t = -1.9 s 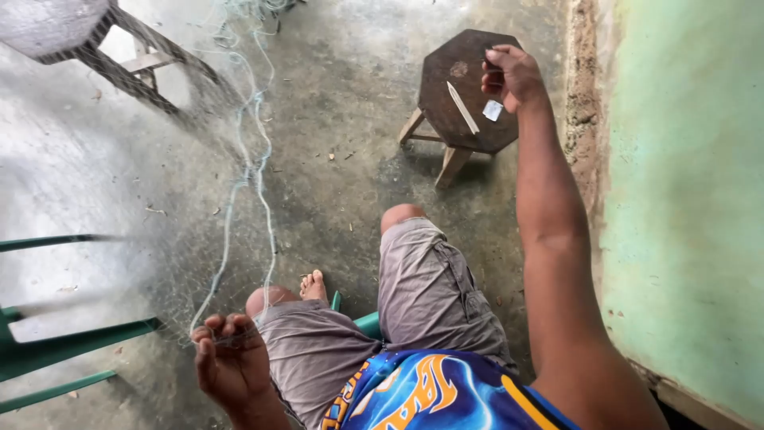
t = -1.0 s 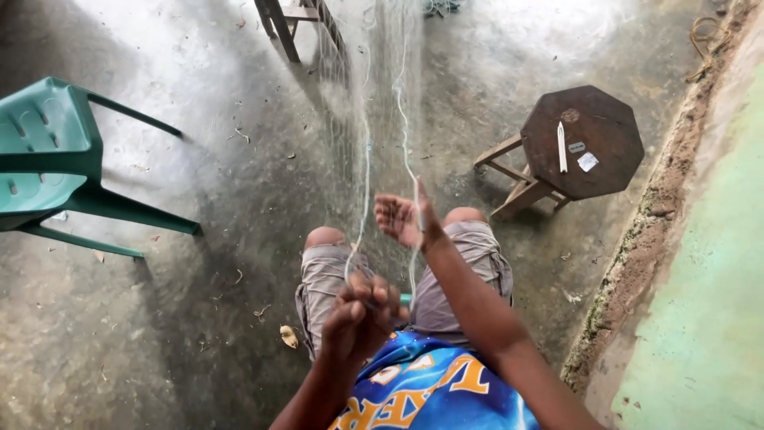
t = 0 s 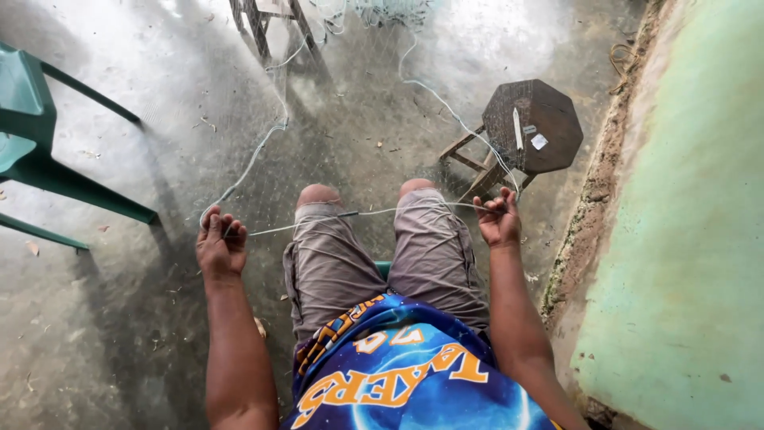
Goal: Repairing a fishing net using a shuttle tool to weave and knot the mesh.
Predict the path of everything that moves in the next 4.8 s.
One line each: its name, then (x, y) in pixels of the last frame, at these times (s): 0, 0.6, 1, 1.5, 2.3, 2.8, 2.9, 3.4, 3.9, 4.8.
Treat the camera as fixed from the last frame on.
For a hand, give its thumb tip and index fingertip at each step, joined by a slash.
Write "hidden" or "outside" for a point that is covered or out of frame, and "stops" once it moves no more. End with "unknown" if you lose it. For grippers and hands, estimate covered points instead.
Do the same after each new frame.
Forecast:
clear mesh fishing net with pale blue weighted rope: (358, 131) (365, 141) (385, 126) (376, 123) (386, 126) (409, 101) (412, 98) (401, 95) (370, 64) (353, 58)
left hand: (213, 215)/(214, 208) (231, 234)/(233, 225) (243, 236)/(246, 228) (214, 235)/(217, 225) (243, 219)/(245, 213) (365, 141)/(402, 125) (350, 115)/(363, 101) (328, 138)/(328, 130) (356, 130)/(351, 126) (350, 135)/(351, 131)
right hand: (515, 190)/(504, 188) (543, 195)/(529, 193) (555, 200)/(541, 198) (560, 200)/(547, 191) (539, 238)/(529, 228) (506, 248)/(495, 236) (519, 236)/(508, 226) (515, 187)/(505, 181) (449, 154)/(455, 155) (404, 71)/(402, 76)

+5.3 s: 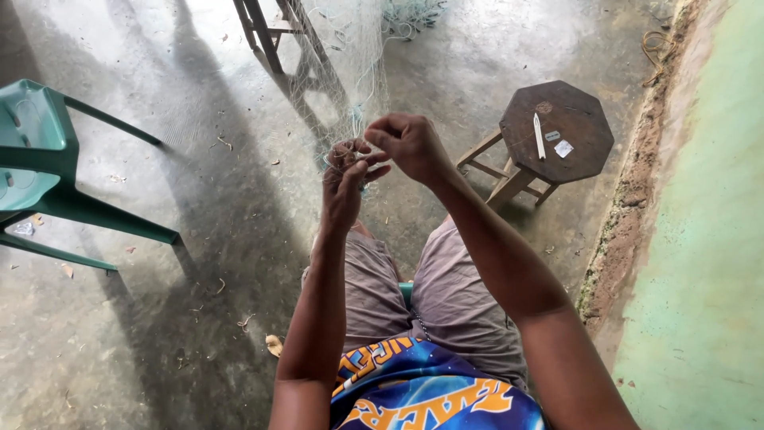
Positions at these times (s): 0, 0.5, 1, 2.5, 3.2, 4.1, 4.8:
clear mesh fishing net with pale blue weighted rope: (352, 84) (353, 94) (352, 95) (349, 100) (351, 100) (347, 99) (332, 84)
left hand: (364, 160)/(363, 152) (356, 159)/(357, 155) (358, 162)/(358, 161) (354, 160)/(355, 156) (357, 161)/(334, 158) (356, 157)/(332, 159) (339, 137)/(320, 153)
right hand: (365, 131)/(366, 129) (382, 155)/(384, 141) (389, 135)/(389, 136) (366, 141)/(368, 140) (372, 132)/(370, 135) (382, 136)/(381, 136) (360, 113)/(373, 95)

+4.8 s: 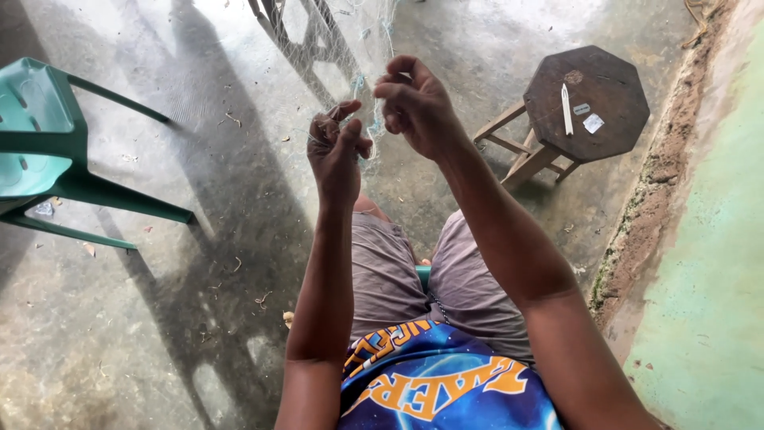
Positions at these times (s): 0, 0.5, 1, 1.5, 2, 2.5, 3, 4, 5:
clear mesh fishing net with pale blue weighted rope: (346, 62) (350, 54) (346, 33) (345, 32) (364, 31) (358, 99) (330, 166) (408, 151) (407, 179)
left hand: (354, 121)/(334, 138) (350, 112)/(341, 100) (352, 108)/(338, 112) (364, 106)/(345, 108) (360, 109)/(344, 116) (320, 181)/(321, 166) (286, 254)/(294, 231) (250, 277)/(257, 255) (300, 248)/(309, 244)
right hand: (377, 94)/(391, 72) (393, 81)/(403, 76) (379, 82)/(374, 77) (364, 100)/(370, 89) (425, 55)/(417, 74) (441, 143)/(447, 137) (446, 178)/(446, 172) (598, 152)/(587, 145) (584, 220)/(561, 213)

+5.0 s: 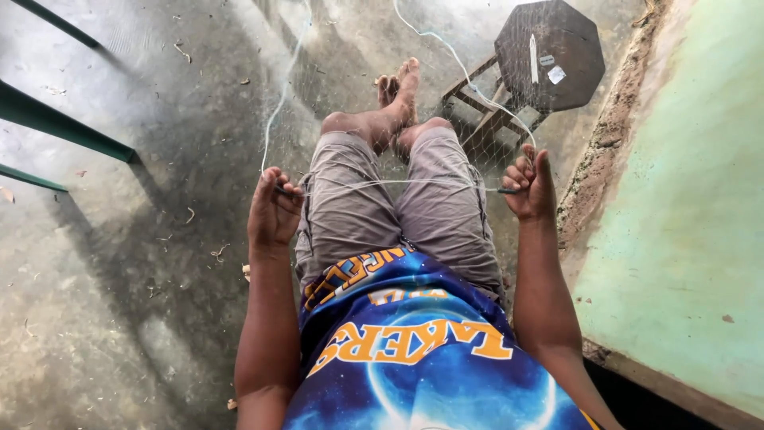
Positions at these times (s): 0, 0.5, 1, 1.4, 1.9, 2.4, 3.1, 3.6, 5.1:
clear mesh fishing net with pale blue weighted rope: (382, 102) (369, 95) (401, 98) (407, 108) (398, 110) (418, 118) (399, 113) (381, 109) (394, 88)
left hand: (266, 174)/(276, 170) (280, 173)/(284, 164) (313, 176)/(315, 176) (373, 185)/(368, 167) (341, 164)/(346, 167) (400, 192)/(399, 186) (338, 155)/(346, 151) (316, 169)/(323, 162) (238, 184)/(246, 175)
right hand: (547, 150)/(527, 145) (528, 152)/(519, 159) (508, 153)/(499, 169) (465, 170)/(466, 161) (482, 166)/(474, 169) (470, 164)/(463, 163) (481, 160)/(472, 158) (477, 165)/(466, 159) (559, 138)/(560, 133)

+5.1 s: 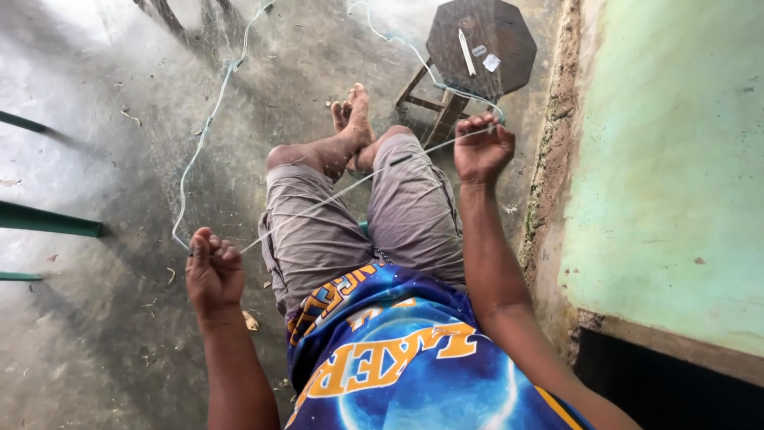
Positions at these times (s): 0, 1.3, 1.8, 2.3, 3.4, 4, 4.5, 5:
clear mesh fishing net with pale blue weighted rope: (328, 113) (283, 129) (296, 135) (290, 142) (303, 97) (298, 83) (291, 89) (318, 100)
right hand: (499, 125)/(499, 120) (513, 20)/(489, 44) unknown

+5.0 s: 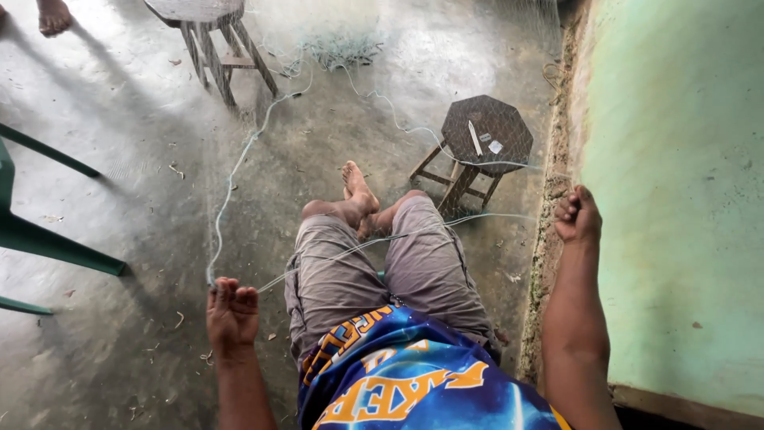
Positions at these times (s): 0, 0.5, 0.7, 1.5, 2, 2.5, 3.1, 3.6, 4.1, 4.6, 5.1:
clear mesh fishing net with pale blue weighted rope: (358, 161) (377, 165) (381, 165) (354, 172) (341, 181) (345, 177) (359, 141) (377, 168) (340, 182) (351, 177) (341, 175)
left hand: (219, 285)/(221, 280) (239, 281)/(242, 276) (234, 279)/(237, 276) (209, 278)/(212, 278) (205, 279)/(208, 280) (209, 277)/(202, 273) (280, 236)/(287, 239) (310, 209)/(320, 202) (271, 261)/(282, 247) (270, 282)/(288, 273) (161, 298)/(175, 282)
right hand: (580, 184)/(578, 188) (602, 180)/(601, 181) (600, 186)/(598, 187) (579, 195)/(577, 196) (559, 193)/(560, 196) (546, 192)/(547, 196) (483, 238)/(476, 231) (486, 236)/(482, 228) (461, 224)/(457, 220) (467, 190)/(472, 185) (538, 180)/(532, 179)

